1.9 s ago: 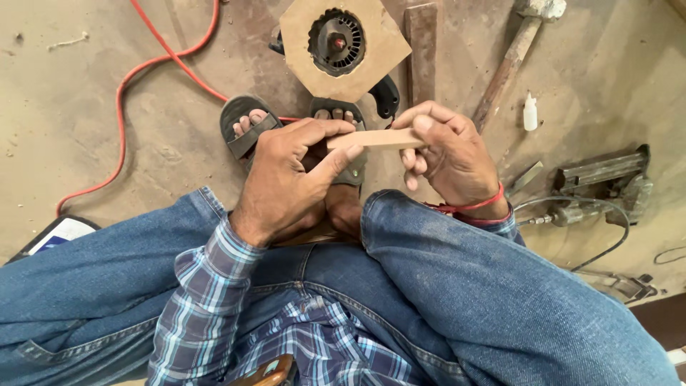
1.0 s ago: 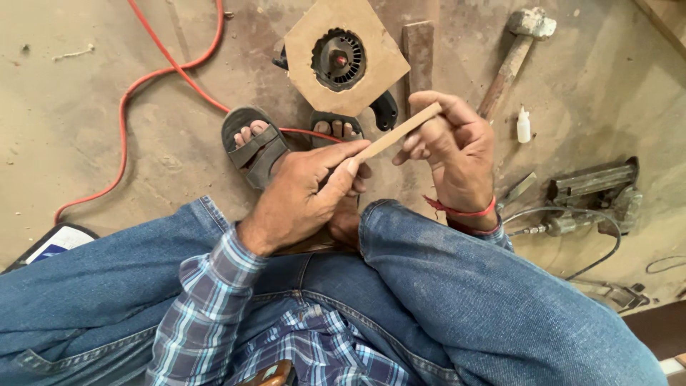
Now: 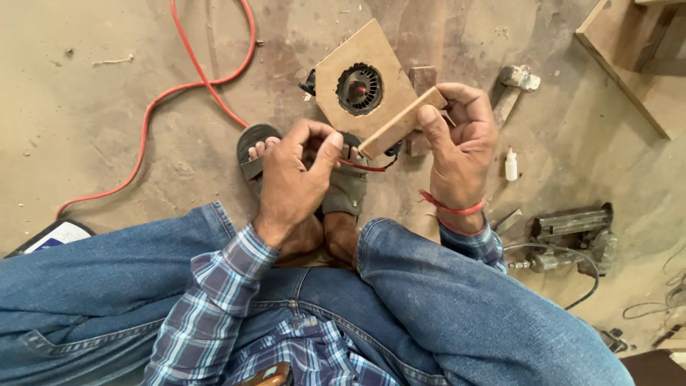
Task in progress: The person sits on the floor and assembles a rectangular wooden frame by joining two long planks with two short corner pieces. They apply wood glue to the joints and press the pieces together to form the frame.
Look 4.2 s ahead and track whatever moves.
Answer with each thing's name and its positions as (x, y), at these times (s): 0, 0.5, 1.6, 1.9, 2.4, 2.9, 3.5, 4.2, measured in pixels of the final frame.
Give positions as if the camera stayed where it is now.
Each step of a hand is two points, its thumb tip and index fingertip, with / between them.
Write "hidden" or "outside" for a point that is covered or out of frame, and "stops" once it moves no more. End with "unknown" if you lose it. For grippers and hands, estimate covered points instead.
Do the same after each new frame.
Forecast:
short flat wooden strip: (402, 123) (382, 109) (355, 110) (348, 106) (352, 99) (361, 92) (358, 101) (393, 133)
electric router with wooden base plate: (361, 88) (361, 88) (361, 88) (361, 88) (361, 88) (354, 74) (352, 81) (362, 122)
left hand: (340, 137)/(335, 137) (352, 146)/(354, 147) (338, 146)/(341, 149) (333, 141)/(338, 147) (328, 112)/(322, 81) (352, 88)/(352, 78) (343, 93)/(354, 81) (357, 131)/(365, 118)
right hand: (427, 110)/(441, 90) (405, 94)/(421, 75) (389, 102)/(397, 84) (387, 95)/(392, 78) (387, 90)/(392, 73) (391, 90)/(396, 72) (391, 93)/(396, 76) (396, 102)/(393, 80)

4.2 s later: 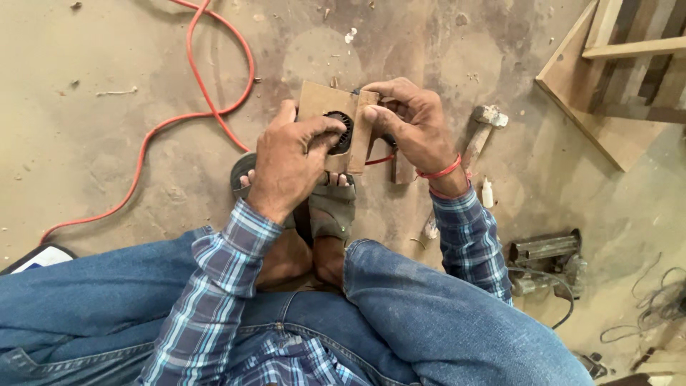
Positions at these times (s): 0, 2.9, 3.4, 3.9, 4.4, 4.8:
short flat wooden strip: (362, 132) (378, 164) stops
electric router with wooden base plate: (337, 131) (351, 158) stops
rectangular pale wooden frame: (632, 48) hidden (457, 101) (371, 84) (285, 176) (301, 182)
left hand: (331, 137)/(339, 126) (313, 97)/(298, 53) (330, 23)/(329, 1) (282, 62)/outside (69, 167)/(20, 157) (144, 232)/(76, 215)

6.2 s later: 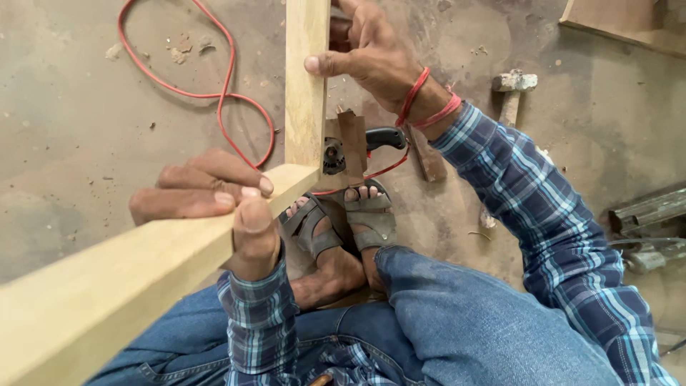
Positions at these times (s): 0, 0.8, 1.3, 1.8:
rectangular pale wooden frame: (295, 174) (278, 162) (277, 163) (281, 153)
left hand: (259, 195)/(210, 194) (230, 285)/(194, 268) (257, 268)/(222, 247) (229, 267)/(198, 245)
right hand: (308, 71)/(306, 3) (298, 57)/(304, 19) (298, 70)/(298, 41) (312, 46)/(317, 13)

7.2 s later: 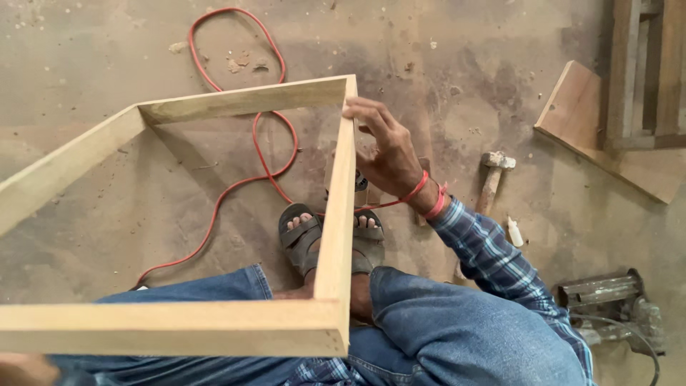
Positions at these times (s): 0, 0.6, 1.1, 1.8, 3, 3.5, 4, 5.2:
short flat wooden strip: hidden hidden (361, 190) (362, 176) (364, 152) (374, 153) (377, 155) (370, 155)
rectangular pale wooden frame: (214, 209) (196, 246) (201, 231) (226, 186) (255, 158) (273, 155) (277, 145) (259, 150)
left hand: (30, 291)/outside outside/(262, 383) (247, 355)/(264, 335) (293, 272)/(289, 257) (296, 216)/(304, 202) (303, 214)/(308, 202) (311, 199)/(315, 190) (311, 194)/(313, 186)
right hand: (340, 146)/(345, 111) (326, 188)/(337, 145) (377, 179)/(386, 161) (359, 181)/(365, 154) (364, 165)/(369, 139) (371, 169)/(378, 142) (373, 167)/(379, 144) (367, 171)/(372, 149)

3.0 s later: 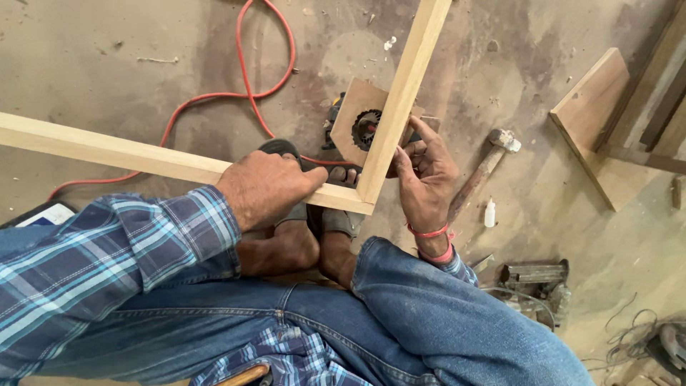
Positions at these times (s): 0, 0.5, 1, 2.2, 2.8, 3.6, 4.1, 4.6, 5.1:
short flat wooden strip: (403, 135) (412, 137) (416, 141) (407, 139) (403, 146) (406, 147) stops
rectangular pale wooden frame: (247, 102) (291, 103) (310, 90) (249, 98) (247, 103) (272, 89) (256, 89) (294, 83) (296, 84)
left hand: (293, 195)/(306, 178) (302, 193)/(311, 178) (317, 176)/(323, 164) (316, 168)/(319, 156) (314, 166)/(323, 153) (313, 167)/(327, 155) (316, 165)/(329, 152) (315, 172)/(323, 158) (314, 174)/(321, 160)
right hand: (395, 148)/(411, 115) (400, 154)/(418, 121) (404, 153)/(420, 124) (394, 155)/(408, 128) (392, 160)/(405, 132) (395, 161)/(410, 138) (393, 159)/(406, 135) (395, 162)/(417, 144) (396, 161)/(417, 136)

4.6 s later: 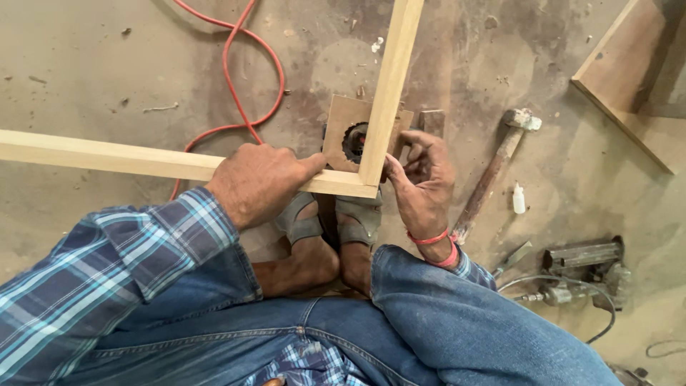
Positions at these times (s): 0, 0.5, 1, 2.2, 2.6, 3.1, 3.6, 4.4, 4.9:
rectangular pale wooden frame: (236, 91) (236, 93) (241, 88) (232, 92) (233, 85) (173, 74) (119, 69) (115, 79) (115, 79)
left hand: (299, 180)/(307, 164) (298, 182)/(305, 166) (303, 183)/(307, 169) (297, 180)/(311, 165) (300, 185)/(308, 168) (256, 168)/(261, 150) (228, 160)/(228, 141) (336, 200)/(343, 97) (376, 187)/(405, 90)

